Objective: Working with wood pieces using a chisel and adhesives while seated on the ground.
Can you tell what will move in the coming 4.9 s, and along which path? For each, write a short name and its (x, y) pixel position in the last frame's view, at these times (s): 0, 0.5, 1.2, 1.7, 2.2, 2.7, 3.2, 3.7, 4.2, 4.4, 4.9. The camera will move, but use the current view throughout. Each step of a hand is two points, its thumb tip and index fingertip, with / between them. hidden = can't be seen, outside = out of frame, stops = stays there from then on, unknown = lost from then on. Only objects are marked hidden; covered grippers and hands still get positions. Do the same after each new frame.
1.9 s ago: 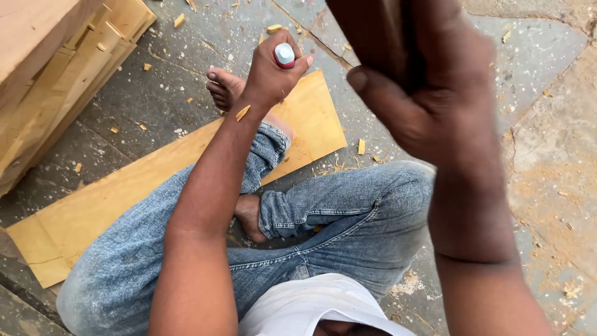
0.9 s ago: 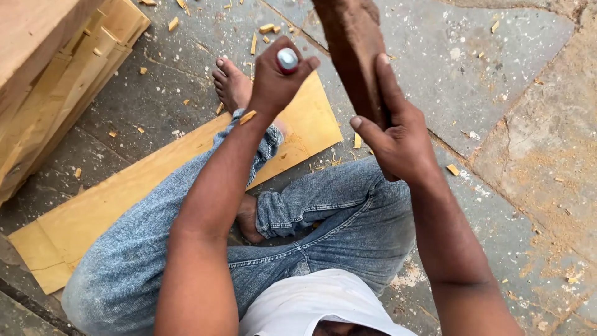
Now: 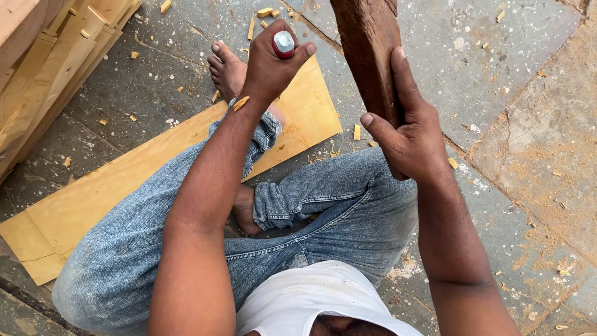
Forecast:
chisel with red and blue handle: (284, 45) (284, 47) hidden hidden (266, 31) (289, 54) (285, 55) (284, 59) (278, 58) (273, 52) (262, 37)
dark brown wooden club mallet: (371, 56) (372, 57) (283, 22) outside (319, 21) (362, 48) (360, 51) (374, 43) (357, 17) (274, 15) (315, 21)
left hand: (314, 47)/(293, 48) (315, 48)/(296, 49) (302, 50)/(295, 44) (290, 45)/(283, 36) (284, 32)/(278, 28) (318, 54)/(296, 59) (315, 55)/(294, 59) (312, 56)/(293, 63) (305, 58)/(289, 61) (293, 57)/(289, 49) (288, 44)/(285, 37)
right hand: (366, 118)/(400, 51) (366, 119)/(401, 52) (318, 84)/(318, 7) (323, 94)/(318, 16) (336, 115)/(350, 43) (359, 122)/(389, 53) (359, 126)/(391, 58) (369, 111)/(420, 23) (355, 92)/outside (326, 108)/(318, 39) (341, 117)/(354, 44)

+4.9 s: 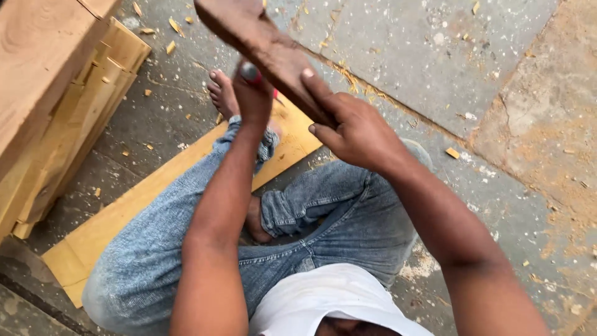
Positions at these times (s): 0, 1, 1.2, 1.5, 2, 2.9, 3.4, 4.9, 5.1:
chisel with red and blue handle: (254, 77) (275, 87) (276, 88) (279, 91) (275, 95) (285, 96) (286, 96) stops
dark brown wooden club mallet: (272, 56) (311, 61) (310, 56) (322, 49) (263, 37) (305, 63) (308, 64) (319, 57) (319, 60)
left hand: (277, 78)/(273, 73) (299, 84)/(285, 90) (299, 85)/(285, 92) (302, 86)/(289, 90) (298, 87)/(291, 85) (303, 93)/(301, 84) (302, 95)/(299, 89) (303, 86)/(295, 91) (308, 91)/(297, 96)
right hand: (315, 130)/(308, 67) (334, 130)/(340, 65) (334, 128)/(339, 58) (326, 106)/(335, 23) (317, 119)/(310, 52) (334, 142)/(341, 72) (337, 142)/(346, 71) (345, 141)/(359, 68) (344, 144)/(359, 73)

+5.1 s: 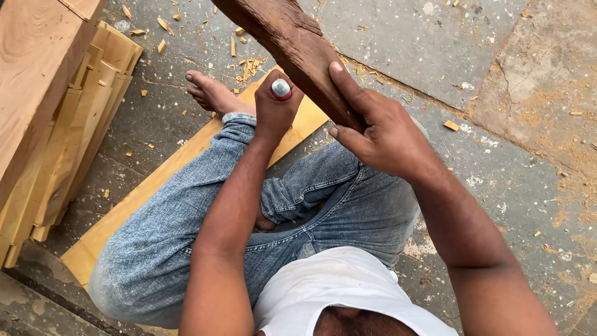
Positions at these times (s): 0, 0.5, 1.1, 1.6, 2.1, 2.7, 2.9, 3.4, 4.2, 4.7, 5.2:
chisel with red and blue handle: (282, 90) (280, 91) (283, 93) (278, 91) (272, 89) (286, 98) (285, 98) (287, 102) (283, 105) (290, 103) (290, 104)
dark brown wooden club mallet: (297, 51) (304, 54) (262, 44) (262, 57) (288, 57) (307, 59) (307, 60) (312, 47) (295, 76) (323, 62) (328, 62)
left hand: (299, 85)/(289, 91) (302, 86)/(290, 93) (302, 89)/(294, 90) (297, 92)/(290, 90) (292, 82)/(285, 70) (308, 94)/(297, 100) (308, 94)/(296, 100) (310, 95)/(296, 105) (301, 99)/(294, 92) (314, 97)/(301, 105) (315, 97)/(301, 106)
right hand: (332, 135)/(337, 61) (336, 134)/(342, 61) (322, 122)/(308, 48) (321, 128)/(303, 72) (328, 139)/(324, 74) (338, 138)/(344, 69) (339, 139)/(345, 70) (345, 131)/(353, 44) (339, 147)/(330, 91) (354, 147)/(362, 76) (355, 145)/(366, 74)

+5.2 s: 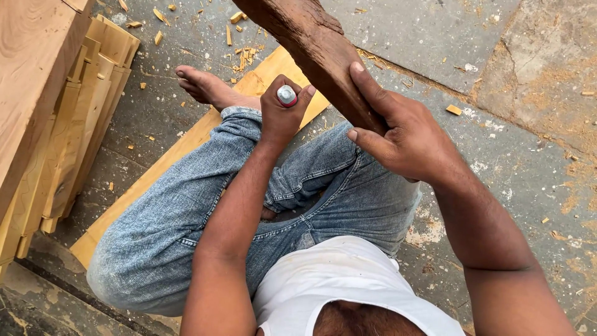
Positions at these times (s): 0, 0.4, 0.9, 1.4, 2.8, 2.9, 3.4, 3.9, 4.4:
chisel with red and blue handle: (286, 96) (290, 98) (288, 103) (275, 95) (304, 75) (303, 74) (315, 87) (323, 147) (335, 158)
dark brown wooden club mallet: (317, 51) (319, 48) (260, 40) (291, 61) (432, 48) stops
long yellow wooden plank: (191, 144) (191, 144) (191, 144) (191, 144) (204, 148) (204, 148) (203, 167) (211, 165) (214, 163)
left hand: (312, 88)/(298, 98) (313, 90)/(298, 101) (308, 98)/(305, 97) (293, 84)/(285, 85) (278, 151)/(253, 113) (272, 151)/(251, 112) (250, 146)/(243, 112) (271, 150)/(257, 115) (271, 151)/(258, 115)
right hand: (351, 138)/(358, 62) (356, 136)/(362, 45) (330, 140)/(308, 63) (345, 133)/(334, 74) (293, 96)/(299, 86) (294, 95)/(299, 84) (302, 108)/(316, 97) (334, 178)/(334, 150) (354, 184)/(348, 162)

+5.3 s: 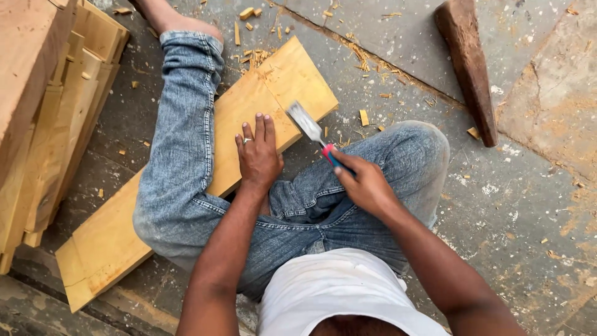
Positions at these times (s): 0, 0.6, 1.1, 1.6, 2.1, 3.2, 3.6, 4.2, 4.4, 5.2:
chisel with red and blue handle: (324, 146) (301, 126) (300, 127) (294, 115) (299, 124) (297, 115) (294, 112) (292, 113) (286, 106) (292, 110)
right hand: (337, 171)/(335, 151) (314, 150)/(312, 131) (316, 155)/(314, 132) (310, 145)/(308, 124) (312, 148)/(309, 127) (307, 145)/(307, 121) (307, 141)/(308, 122) (304, 140)/(302, 121) (300, 135)/(299, 113) (303, 142)/(301, 119)

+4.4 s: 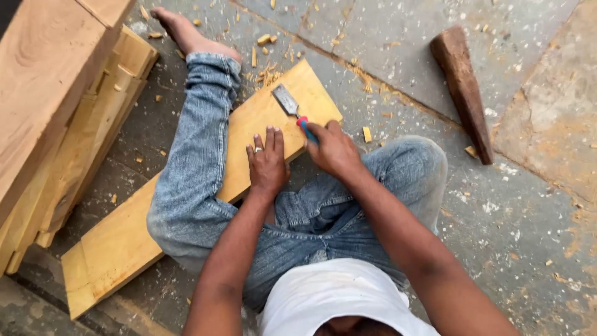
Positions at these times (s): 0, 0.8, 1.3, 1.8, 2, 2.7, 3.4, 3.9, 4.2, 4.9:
chisel with red and blue handle: (298, 117) (304, 121) (296, 109) (301, 108) (306, 120) (302, 119) (356, 62) (377, 58) (368, 54) (368, 54)
long yellow wooden plank: (230, 172) (230, 172) (230, 172) (230, 172) (230, 172) (230, 172) (230, 172) (230, 172) (228, 166) (204, 185)
left hand: (283, 160)/(278, 128) (284, 159)/(278, 125) (285, 158)/(279, 126) (287, 161)/(280, 128) (287, 162)/(281, 129) (288, 164)/(281, 130) (294, 150)/(278, 128) (345, 147)/(337, 119) (303, 204)/(298, 185) (197, 202)/(206, 187)
right hand: (309, 144)/(309, 125) (312, 151)/(311, 129) (305, 139)/(305, 118) (311, 143)/(308, 121) (313, 148)/(309, 123) (310, 147)/(308, 123) (352, 106)/(361, 80) (374, 88)/(390, 72) (333, 93)/(338, 95) (339, 112)/(340, 106)

